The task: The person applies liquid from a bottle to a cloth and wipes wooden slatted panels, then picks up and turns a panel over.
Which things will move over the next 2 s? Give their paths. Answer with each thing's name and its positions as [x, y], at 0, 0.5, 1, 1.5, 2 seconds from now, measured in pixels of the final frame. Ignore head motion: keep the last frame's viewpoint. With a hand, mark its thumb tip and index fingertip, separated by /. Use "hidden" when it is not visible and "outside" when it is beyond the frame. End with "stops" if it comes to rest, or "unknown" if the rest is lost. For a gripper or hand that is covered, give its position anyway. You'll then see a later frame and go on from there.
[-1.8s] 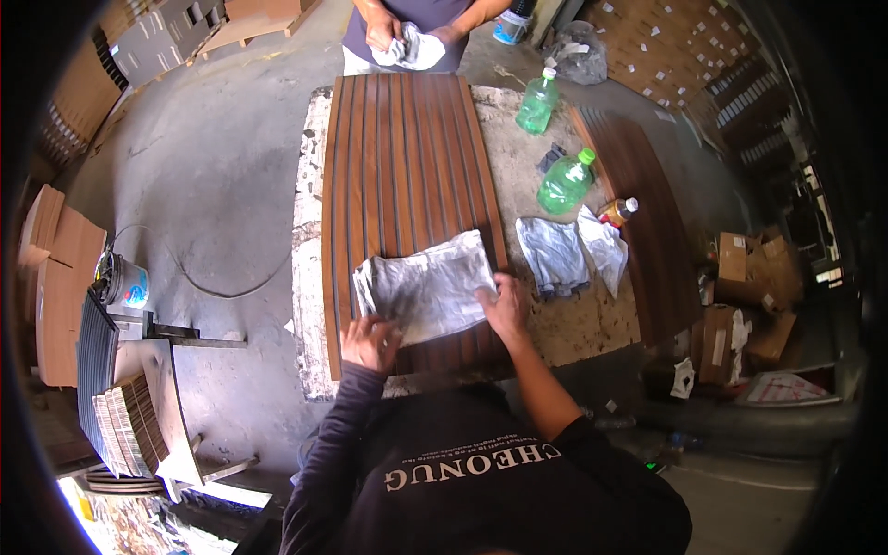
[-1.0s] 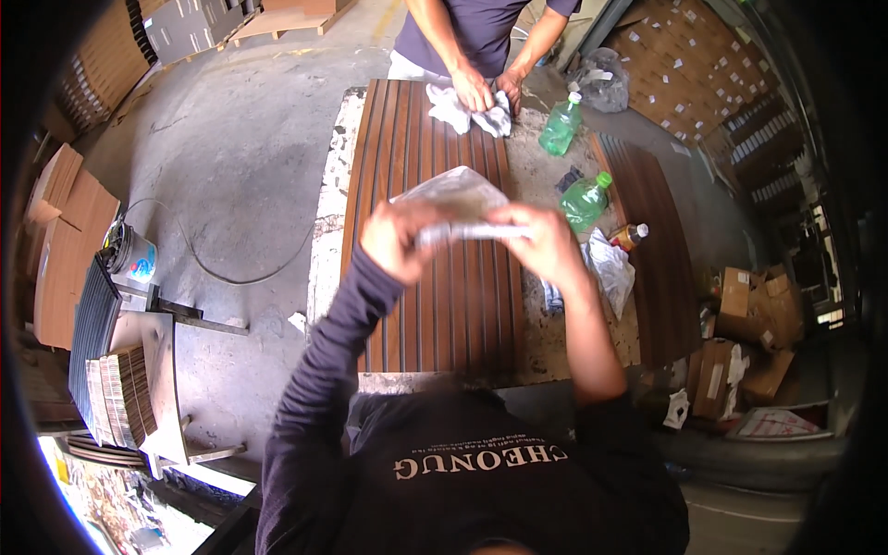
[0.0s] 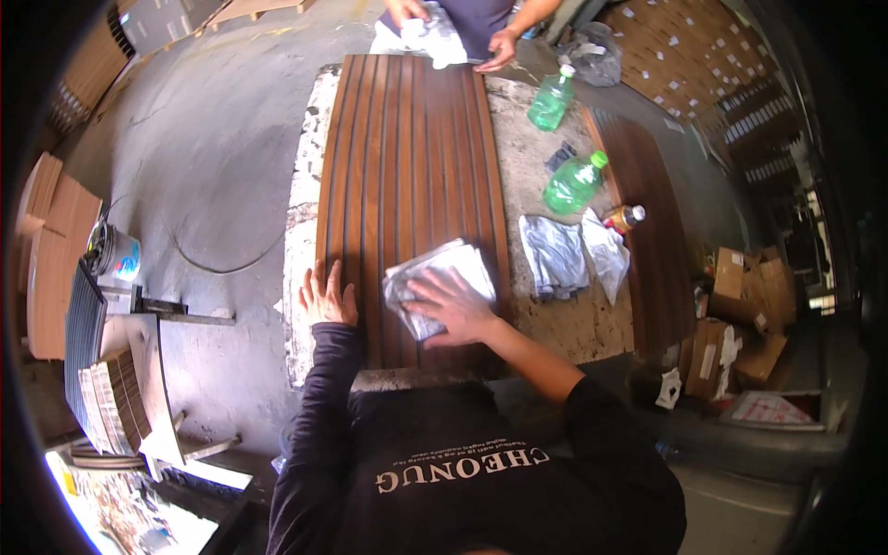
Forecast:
stained white folded cloth: [438, 284] [471, 220] [453, 251] [435, 220] [437, 170]
left hand: [347, 288]/[334, 266] [342, 264]/[324, 244] [344, 268]/[326, 241] stops
right hand: [424, 340]/[408, 297] [456, 259]/[458, 213] [435, 256]/[454, 255] [413, 232]/[432, 224] [417, 183]/[439, 181]

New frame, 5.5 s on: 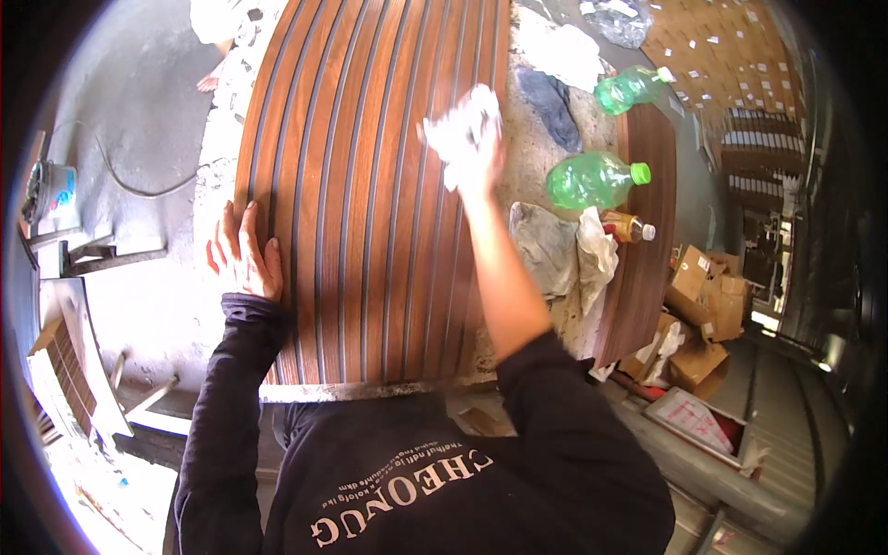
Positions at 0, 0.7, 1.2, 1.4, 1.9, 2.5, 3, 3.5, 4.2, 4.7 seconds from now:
stained white folded cloth: [465, 135] [448, 240] [418, 258] [419, 270] [345, 327] [284, 304] [381, 289] [381, 352] [348, 289] [341, 300]
left hand: [264, 243]/[247, 205] [267, 322]/[237, 298] [249, 342]/[230, 324] [260, 341]/[232, 320] [325, 320]/[321, 296] [310, 340]/[308, 318] [390, 361]/[392, 319] [388, 414]/[355, 337] [247, 292]/[280, 265] [299, 307]/[263, 274]
right hand: [478, 136]/[466, 128] [464, 228]/[467, 220] [426, 256]/[453, 239] [416, 274]/[446, 243] [364, 340]/[351, 314] [367, 331]/[377, 277] [423, 296]/[388, 270] [385, 381]/[359, 344] [441, 298]/[425, 288] [456, 279]/[404, 259]

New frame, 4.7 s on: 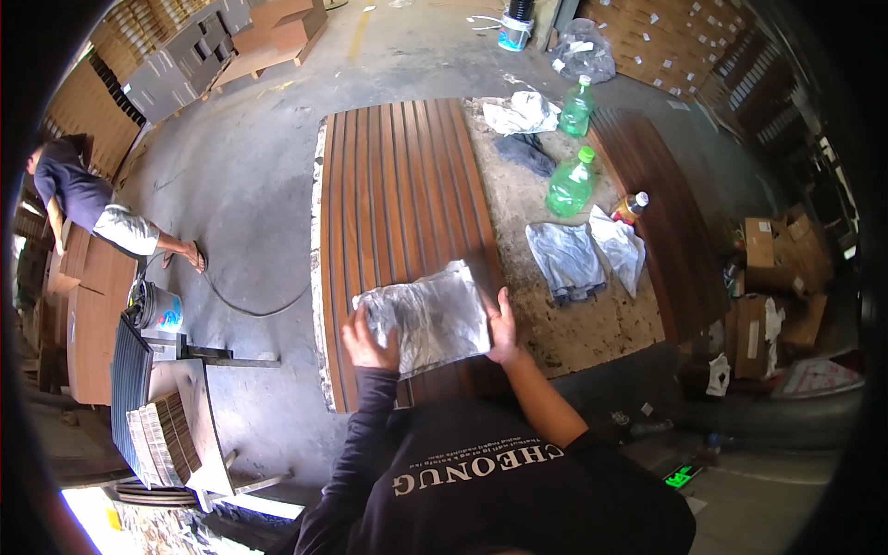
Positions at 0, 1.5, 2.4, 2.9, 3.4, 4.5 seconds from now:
stained white folded cloth: [423, 319] [412, 311] [449, 300] [439, 300] [404, 313] [406, 311]
left hand: [394, 330]/[366, 304] [316, 307]/[312, 298] [419, 319]/[402, 298] [435, 325]/[431, 304] [379, 315]/[381, 307] [386, 323]/[364, 306]
right hand: [503, 289]/[464, 286] [509, 288]/[502, 285] [532, 277]/[522, 275] [509, 280]/[495, 274] [455, 285]/[458, 273] [437, 267]/[443, 267]

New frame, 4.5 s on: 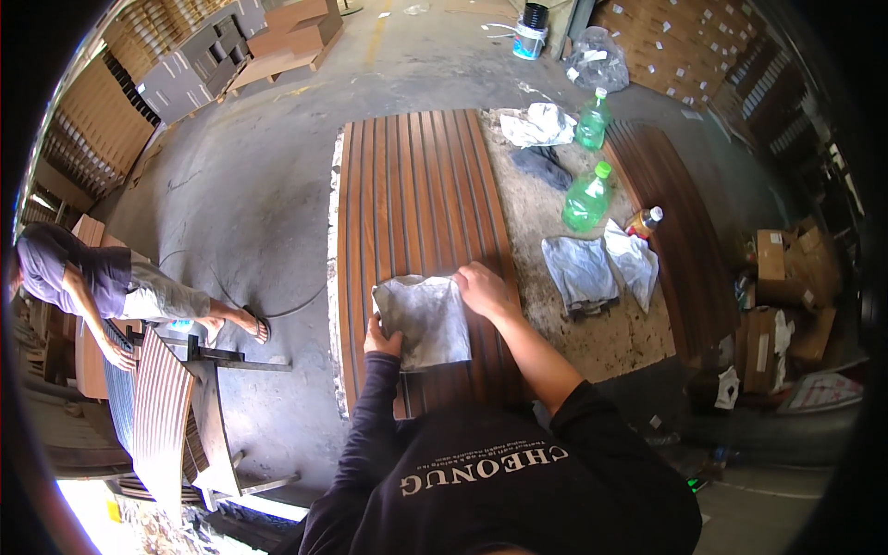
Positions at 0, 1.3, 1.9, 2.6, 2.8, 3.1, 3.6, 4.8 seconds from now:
stained white folded cloth: [422, 321] [414, 338] [424, 323] [459, 313] [449, 308] [439, 313] [434, 323] [436, 362]
left hand: [401, 332]/[379, 315] [390, 278]/[394, 270] [398, 252]/[408, 245] [437, 291]/[433, 271] [468, 324]/[453, 295] [450, 314]/[439, 302] [420, 345]/[409, 326] [405, 366]/[401, 333]
right hand: [454, 278]/[459, 278] [434, 330]/[444, 325] [455, 317]/[463, 311] [475, 331]/[495, 310] [484, 326]/[499, 305] [460, 343]/[461, 323] [444, 321]/[457, 297] [442, 368]/[432, 349]

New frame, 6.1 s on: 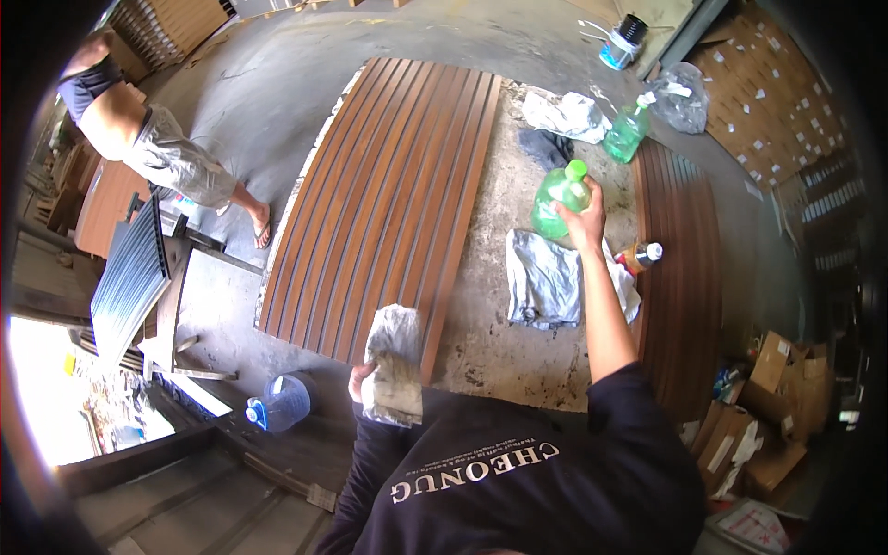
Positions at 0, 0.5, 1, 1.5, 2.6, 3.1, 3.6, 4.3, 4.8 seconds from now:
stained white folded cloth: [393, 365] [425, 295] [422, 291] [405, 228] [435, 176] [439, 188] [434, 184] [460, 114] [394, 344]
large green bottle with green cap: [561, 201] [482, 320] [487, 308] [490, 233] [535, 172] stops
left hand: [362, 367]/[390, 348] [403, 312]/[417, 285] [396, 307]/[411, 296] [375, 246]/[389, 228] [439, 201]/[441, 185] [438, 209]/[441, 194] [441, 204]/[442, 189] [464, 129]/[463, 120] [407, 363]/[407, 347]
right hand: [553, 204]/[585, 178] [476, 329]/[474, 282] [481, 319]/[474, 277] [489, 246]/[498, 200] [465, 188]/[472, 163] [468, 190]/[475, 166] [467, 194]/[475, 166] [464, 202]/[475, 176] [473, 187]/[481, 162]

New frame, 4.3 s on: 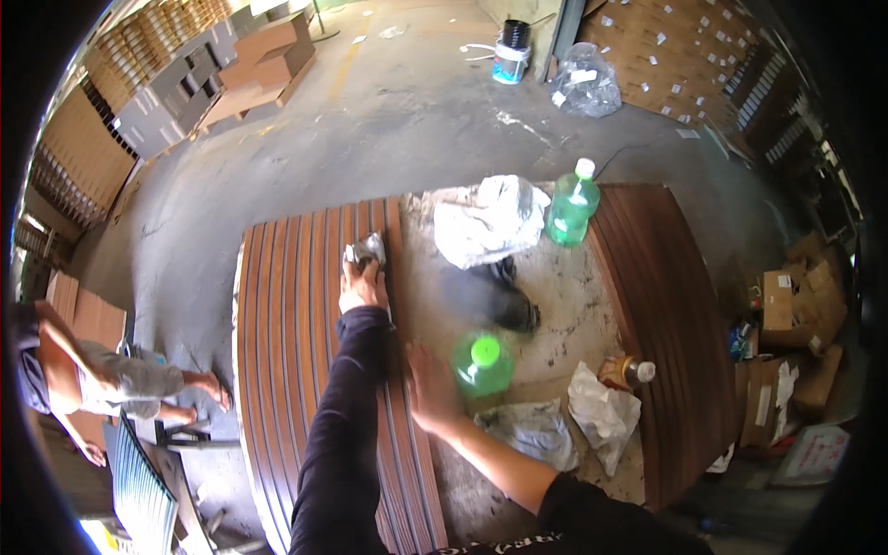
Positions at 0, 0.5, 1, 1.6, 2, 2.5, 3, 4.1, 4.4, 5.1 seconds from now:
stained white folded cloth: [365, 258] [405, 535] [395, 498] [370, 510] [389, 511] [398, 491] [353, 437] [357, 320] [379, 431] [363, 342]
large green bottle with green cap: [483, 365] [483, 365] [483, 365] [483, 365] [466, 399] [471, 512] [455, 417] [501, 329] stops
left hand: [376, 276]/[371, 263] [425, 545]/[418, 535] [417, 512]/[406, 496] [362, 519]/[357, 499] [386, 517]/[377, 501] [405, 508]/[400, 480] [346, 448]/[341, 425] [364, 341]/[361, 324] [391, 439]/[386, 424] [365, 357]/[360, 343]
right hand: [410, 380]/[410, 346] [413, 357]/[410, 327] [415, 354]/[410, 326] [475, 383]/[518, 351] [471, 405]/[488, 356] [465, 516]/[430, 489] [461, 430]/[444, 377] [405, 403]/[401, 367] [415, 401]/[413, 366] [405, 402]/[401, 367]

